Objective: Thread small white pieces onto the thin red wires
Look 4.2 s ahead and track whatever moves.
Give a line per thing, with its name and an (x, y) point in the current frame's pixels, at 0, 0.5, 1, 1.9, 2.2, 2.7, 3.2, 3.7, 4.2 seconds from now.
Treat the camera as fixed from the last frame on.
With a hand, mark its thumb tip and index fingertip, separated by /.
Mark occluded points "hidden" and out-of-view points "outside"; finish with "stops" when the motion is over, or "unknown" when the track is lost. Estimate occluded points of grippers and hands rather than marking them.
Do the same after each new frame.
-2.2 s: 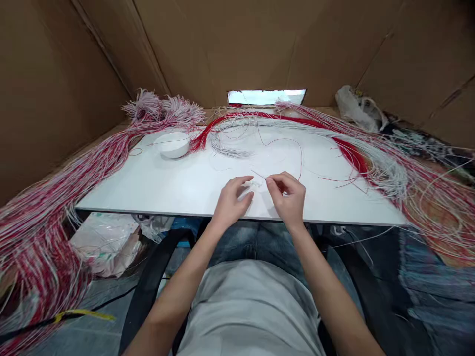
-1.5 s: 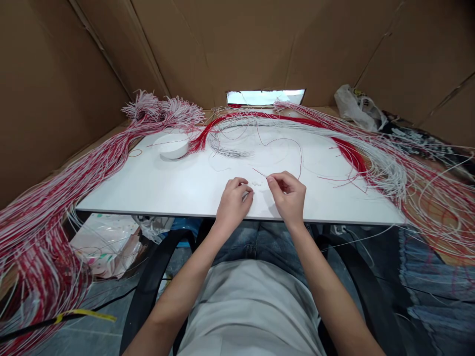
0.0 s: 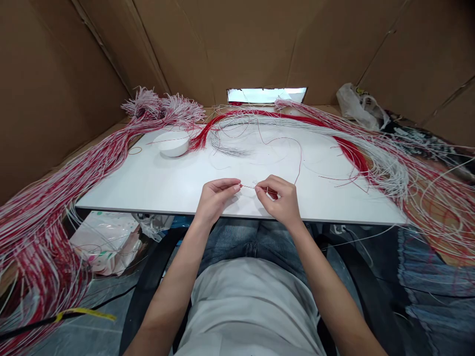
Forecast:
left hand: (242, 188)/(240, 182) (245, 190)/(241, 182) (253, 192)/(256, 179) (237, 184)/(236, 181) (238, 187)/(237, 182) (238, 187)/(237, 182) (238, 187)/(238, 182) (239, 187)/(238, 181) (243, 189)/(238, 176)
right hand: (258, 189)/(256, 195) (255, 190)/(253, 195) (269, 177)/(267, 182) (259, 187)/(257, 192) (257, 189)/(255, 194) stops

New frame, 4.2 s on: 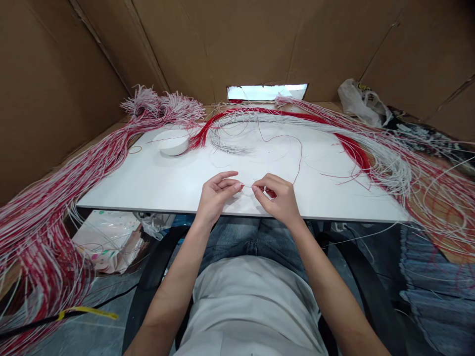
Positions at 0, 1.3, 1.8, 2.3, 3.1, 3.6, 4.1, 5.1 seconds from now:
left hand: (243, 187)/(239, 174) (246, 184)/(248, 185) (240, 183)/(239, 179) (241, 185)/(238, 180) (241, 188)/(238, 181) (243, 189)/(239, 181) (246, 192)/(241, 185) (253, 184)/(256, 182)
right hand: (255, 188)/(253, 193) (268, 177)/(265, 182) (258, 186)/(256, 191) (259, 186)/(256, 191) (258, 187)/(256, 193) (256, 190)/(253, 194) (254, 189)/(251, 193) (272, 178)/(271, 174)

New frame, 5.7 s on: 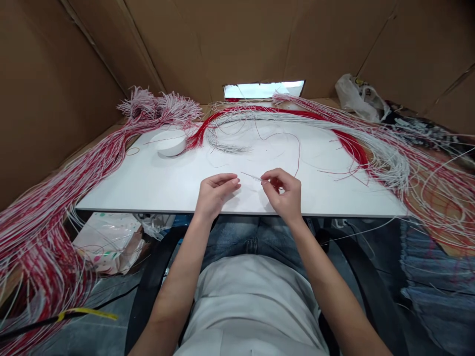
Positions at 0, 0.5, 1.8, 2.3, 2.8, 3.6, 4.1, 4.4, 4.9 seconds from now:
right hand: (265, 182)/(262, 183) (263, 189)/(258, 191) stops

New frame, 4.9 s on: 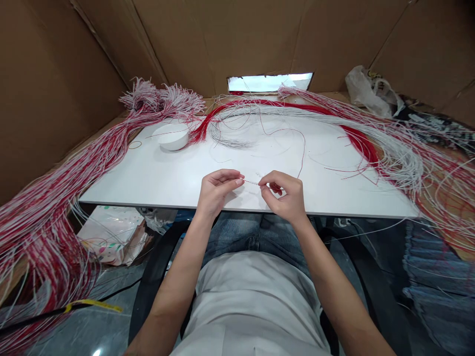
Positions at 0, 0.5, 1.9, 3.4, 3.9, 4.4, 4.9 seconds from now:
left hand: (245, 183)/(240, 174) (244, 183)/(240, 175) (248, 186)/(242, 165) (240, 178)/(237, 174) stops
right hand: (266, 187)/(260, 190) (266, 187)/(259, 190) (263, 188)/(255, 190) (271, 181)/(267, 182) (266, 185)/(261, 188) stops

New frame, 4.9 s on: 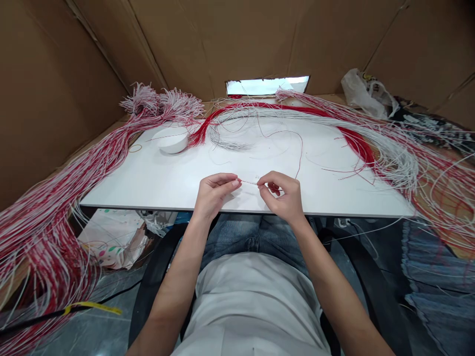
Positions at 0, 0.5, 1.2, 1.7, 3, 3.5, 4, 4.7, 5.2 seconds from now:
left hand: (241, 185)/(237, 178) (241, 184)/(239, 179) (242, 184)/(240, 180) (251, 189)/(251, 172) (243, 182)/(241, 182) (240, 184)/(237, 179) stops

